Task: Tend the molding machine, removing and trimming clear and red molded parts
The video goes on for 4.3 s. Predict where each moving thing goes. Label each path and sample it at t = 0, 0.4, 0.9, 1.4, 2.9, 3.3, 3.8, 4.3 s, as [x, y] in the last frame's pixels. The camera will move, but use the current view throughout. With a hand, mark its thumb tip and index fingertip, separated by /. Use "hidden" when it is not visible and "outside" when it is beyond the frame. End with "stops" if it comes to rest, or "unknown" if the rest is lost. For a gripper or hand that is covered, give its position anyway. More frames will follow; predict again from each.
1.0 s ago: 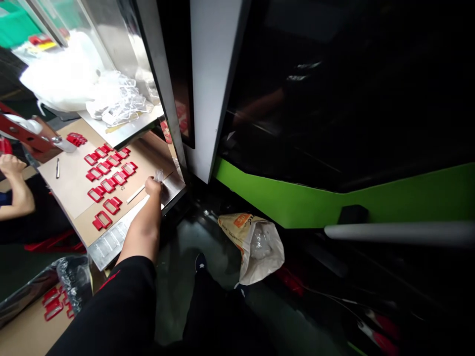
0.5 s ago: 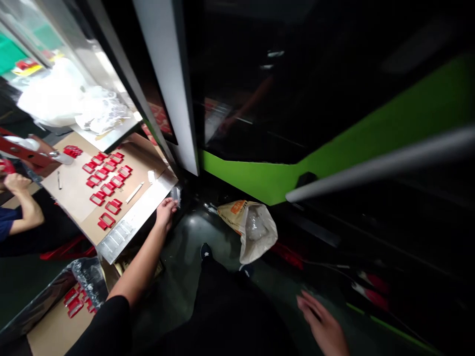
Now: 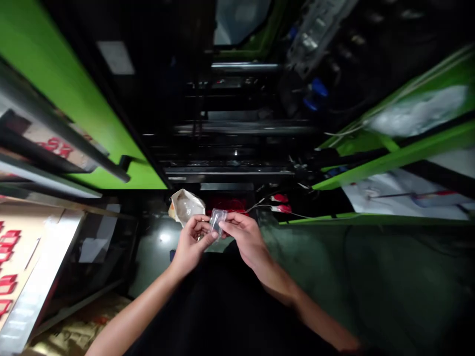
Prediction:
clear plastic lens: [217, 221] [308, 200] [362, 197] [355, 199] [325, 172] [395, 163] [394, 160] [299, 134]
clear plastic lens: hidden [334, 204] hidden hidden hidden [429, 162] [417, 164] [323, 142]
metal suction wand with hose: hidden [390, 198] [390, 198] [390, 198] [382, 202] [416, 217] [397, 211] [355, 183]
left hand: [216, 232]/[211, 221] [313, 197]/[303, 200] [348, 201]/[340, 200] [351, 203]/[340, 208] [328, 176]/[318, 184] [402, 176]/[399, 181] [411, 186]/[403, 178] [305, 147]/[310, 148]
right hand: [219, 221]/[220, 221] [341, 202]/[327, 201] [400, 190]/[381, 189] [379, 199]/[363, 198] [386, 181]/[380, 180] [449, 178]/[465, 171] [420, 178]/[437, 171] [331, 149]/[339, 138]

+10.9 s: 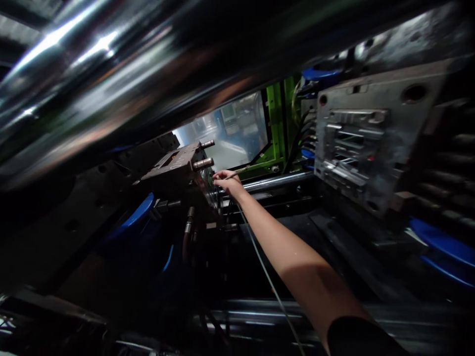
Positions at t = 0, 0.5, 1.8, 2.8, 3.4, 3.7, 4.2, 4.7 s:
right hand: [214, 181]/[215, 177] outside unknown

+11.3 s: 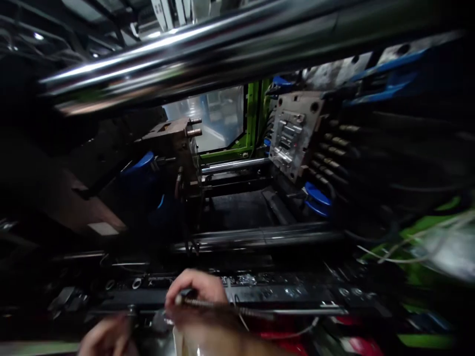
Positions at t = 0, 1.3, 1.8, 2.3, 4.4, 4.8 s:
metal suction wand with hose: [223, 308] hidden hidden outside hidden hidden
right hand: [169, 304]/[171, 294] outside unknown

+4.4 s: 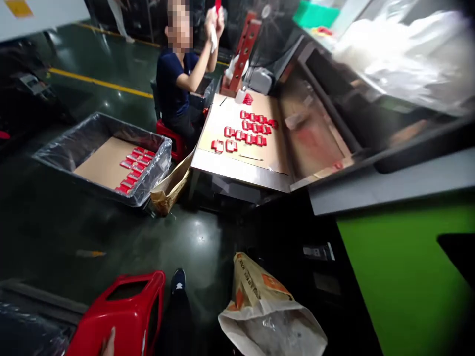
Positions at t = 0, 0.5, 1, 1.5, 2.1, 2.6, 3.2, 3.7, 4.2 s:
clear plastic lens: hidden hidden [237, 168] [237, 168] [237, 168] [237, 168] [237, 168] [244, 177] [242, 192]

